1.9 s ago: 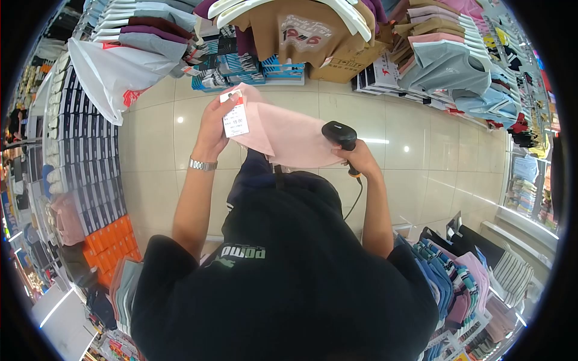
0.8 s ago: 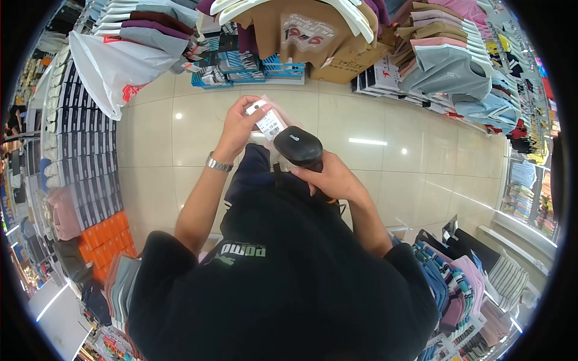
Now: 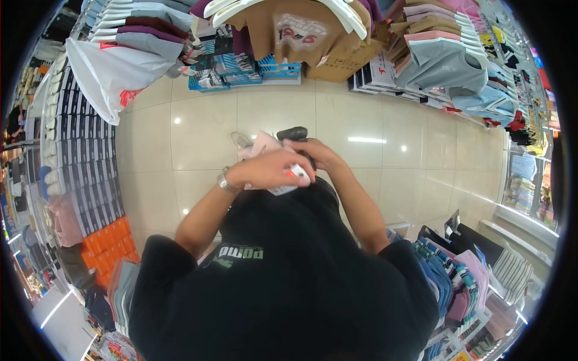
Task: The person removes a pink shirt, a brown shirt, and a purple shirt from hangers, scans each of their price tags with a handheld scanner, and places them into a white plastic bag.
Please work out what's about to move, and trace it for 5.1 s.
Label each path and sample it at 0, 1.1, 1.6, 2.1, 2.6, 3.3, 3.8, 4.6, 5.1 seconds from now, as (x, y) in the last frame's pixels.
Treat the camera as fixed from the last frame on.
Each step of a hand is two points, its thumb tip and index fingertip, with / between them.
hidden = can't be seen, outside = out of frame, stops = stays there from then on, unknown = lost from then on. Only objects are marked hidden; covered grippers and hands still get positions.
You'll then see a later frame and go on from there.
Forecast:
pink shirt: (266, 146) (313, 160) (298, 136) (293, 118) (308, 151) (318, 133) (322, 139) (305, 114) (300, 92)
black handheld barcode scanner: (294, 136) (338, 120) (337, 117) (329, 117) (334, 110) (344, 90) (387, 96) (412, 107) (365, 91)
left hand: (305, 184)/(311, 180) (295, 150)/(304, 125) (301, 118)/(295, 121) (309, 123)/(294, 122) (274, 127)/(268, 121) (283, 157)/(291, 155) (267, 123)/(268, 100) (236, 81)/(240, 81) (272, 95)/(276, 94)
right hand: (289, 142)/(288, 148) (347, 154)/(328, 127) (318, 133)/(323, 118) (309, 135)/(310, 123) (327, 137)/(326, 123) (321, 113)/(329, 97) (357, 123)/(365, 100) (388, 118)/(395, 111) (338, 105)/(343, 100)

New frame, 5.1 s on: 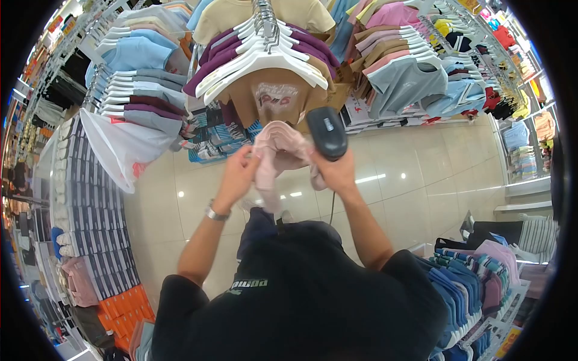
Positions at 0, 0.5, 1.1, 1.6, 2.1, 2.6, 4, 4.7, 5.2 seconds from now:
pink shirt: (280, 149) (286, 170) (274, 168) (300, 147) (256, 180) (201, 164) (105, 160) (122, 144) (108, 146)
black handheld barcode scanner: (327, 134) (303, 144) (292, 128) (371, 68) (300, 134) (256, 125) (114, 130) (121, 126) (122, 129)
left hand: (260, 155)/(263, 154) (293, 186)/(293, 164) (241, 174)/(231, 149) (273, 201)/(276, 178) (252, 176)/(251, 157) (208, 174)/(189, 146) (110, 155)/(114, 147) (124, 144)/(127, 141) (136, 166)/(137, 164)
right hand: (309, 151)/(313, 147) (291, 163)/(294, 155) (287, 162)/(283, 141) (357, 86)/(356, 74) (296, 163)/(285, 126) (235, 162)/(235, 139) (116, 150)/(117, 146) (120, 146)/(121, 139) (122, 148)/(124, 143)

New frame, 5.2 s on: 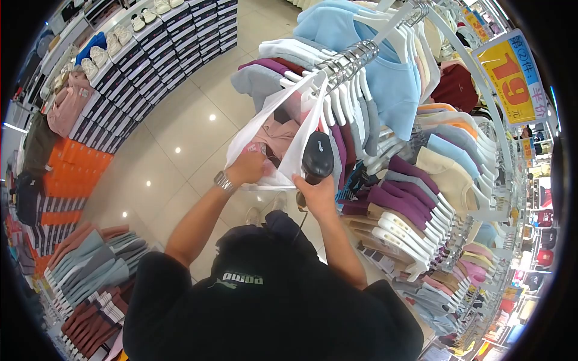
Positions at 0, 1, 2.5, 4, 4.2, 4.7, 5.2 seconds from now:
black handheld barcode scanner: (317, 159) (312, 168) (439, 277) (425, 274) (427, 277) (420, 277) (404, 290)
brown printed shirt: (363, 235) (363, 235) (380, 237) (357, 226) (355, 227) (359, 238) (354, 257)
white plastic bag: (273, 143) (264, 115) (344, 205) stops
left hand: (265, 170)/(263, 163) (290, 151)/(291, 124) (417, 237)/(418, 232) (385, 209)/(383, 203) (373, 209)/(373, 204) (381, 251)/(379, 248) (378, 269)/(374, 267)
right hand: (295, 177)/(300, 170) (292, 193)/(307, 171) (430, 280)/(432, 276) (412, 280)/(421, 272) (414, 284)/(420, 275) (411, 279)/(416, 273) (397, 292)/(399, 289)

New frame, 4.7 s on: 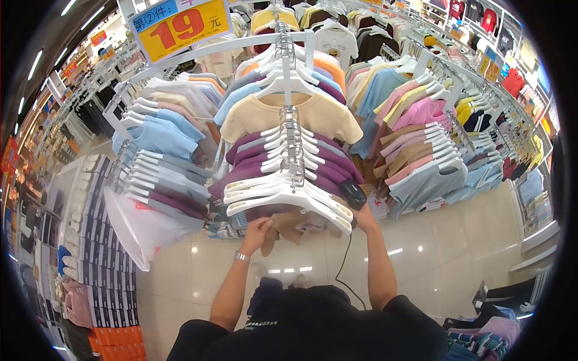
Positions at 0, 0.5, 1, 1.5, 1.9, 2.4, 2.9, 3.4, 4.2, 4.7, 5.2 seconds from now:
black handheld barcode scanner: (353, 194) (367, 218) (356, 241) (378, 213) (356, 210) (346, 250) (350, 233) (369, 233) (403, 218) (407, 209) (435, 163)
brown printed shirt: (300, 226) (319, 241) (312, 263) (292, 262) (306, 259) (282, 292) (286, 298) (300, 278) (308, 278) (310, 253) (302, 217)
left hand: (271, 222)/(273, 221) (292, 235)/(291, 238) (284, 255)/(273, 259) (230, 232)/(248, 236) (286, 233)/(324, 232) (287, 263)/(318, 265) (330, 302)/(330, 291) (309, 272)/(318, 267) (243, 318)/(257, 312) (232, 260)/(236, 251) (210, 231)/(206, 210)
right hand: (344, 207)/(347, 197) (360, 228)/(363, 223) (352, 255)/(353, 249) (367, 242)/(365, 215) (348, 229)/(350, 217) (345, 280)/(341, 266) (343, 260)/(345, 249) (357, 259)/(358, 233) (382, 255)/(389, 226) (386, 234)/(394, 216) (407, 197)/(420, 172)

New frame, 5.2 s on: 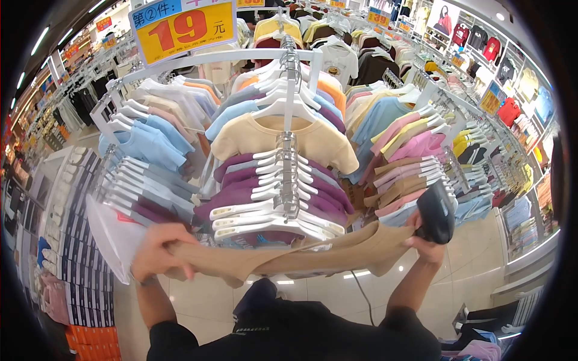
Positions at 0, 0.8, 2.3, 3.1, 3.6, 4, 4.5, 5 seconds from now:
black handheld barcode scanner: (434, 214) (367, 72) (346, 71) (352, 95) (336, 102) (332, 101) (334, 101) (347, 93)
brown printed shirt: (294, 259) (278, 147) (276, 131) (282, 138) (281, 138) (282, 137) (283, 139) (281, 135)
left hand: (196, 268)/(193, 246) (206, 79)/(209, 87) (220, 85)/(224, 90) (217, 108)/(221, 113) (233, 103)/(231, 93) (247, 104)/(250, 96) (248, 105)/(248, 98) (230, 81)/(233, 85)
right hand: (403, 246)/(418, 222) (353, 88)/(359, 84) (333, 82)/(339, 80) (342, 105)/(345, 105) (328, 112)/(330, 105) (321, 116)/(325, 106) (325, 116)/(328, 105) (339, 104)/(344, 99)

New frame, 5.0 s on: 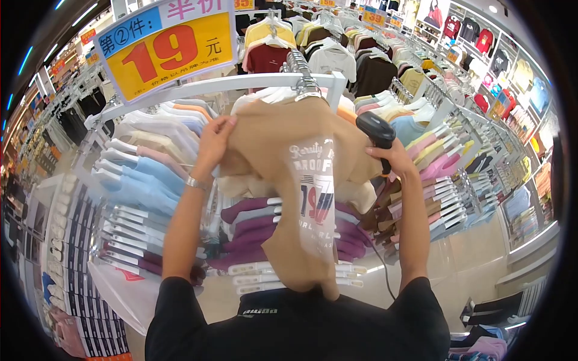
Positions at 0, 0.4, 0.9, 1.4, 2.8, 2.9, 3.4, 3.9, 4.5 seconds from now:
black handheld barcode scanner: (377, 133) (401, 116) (406, 140) (362, 246) (400, 285) (379, 281) (361, 286) (409, 272) (410, 271)
brown printed shirt: (303, 185) (306, 187) (309, 189) (305, 196) (313, 202) (312, 203) (314, 221) (333, 231) (317, 230)
left hand: (234, 120)/(237, 121) (225, 99)/(225, 102) (267, 203)/(265, 208) (284, 240)/(282, 236) (288, 264)/(289, 254) (286, 266)/(286, 254) (268, 303)/(275, 280) (248, 302)/(247, 284) (244, 302)/(248, 288)
right hand: (369, 148)/(372, 139) (389, 131)/(393, 126) (395, 156)/(393, 148) (365, 264)/(346, 247) (409, 291)/(382, 291) (383, 281)/(364, 283) (367, 269)/(353, 276) (394, 293)/(395, 267) (402, 286)/(395, 268)

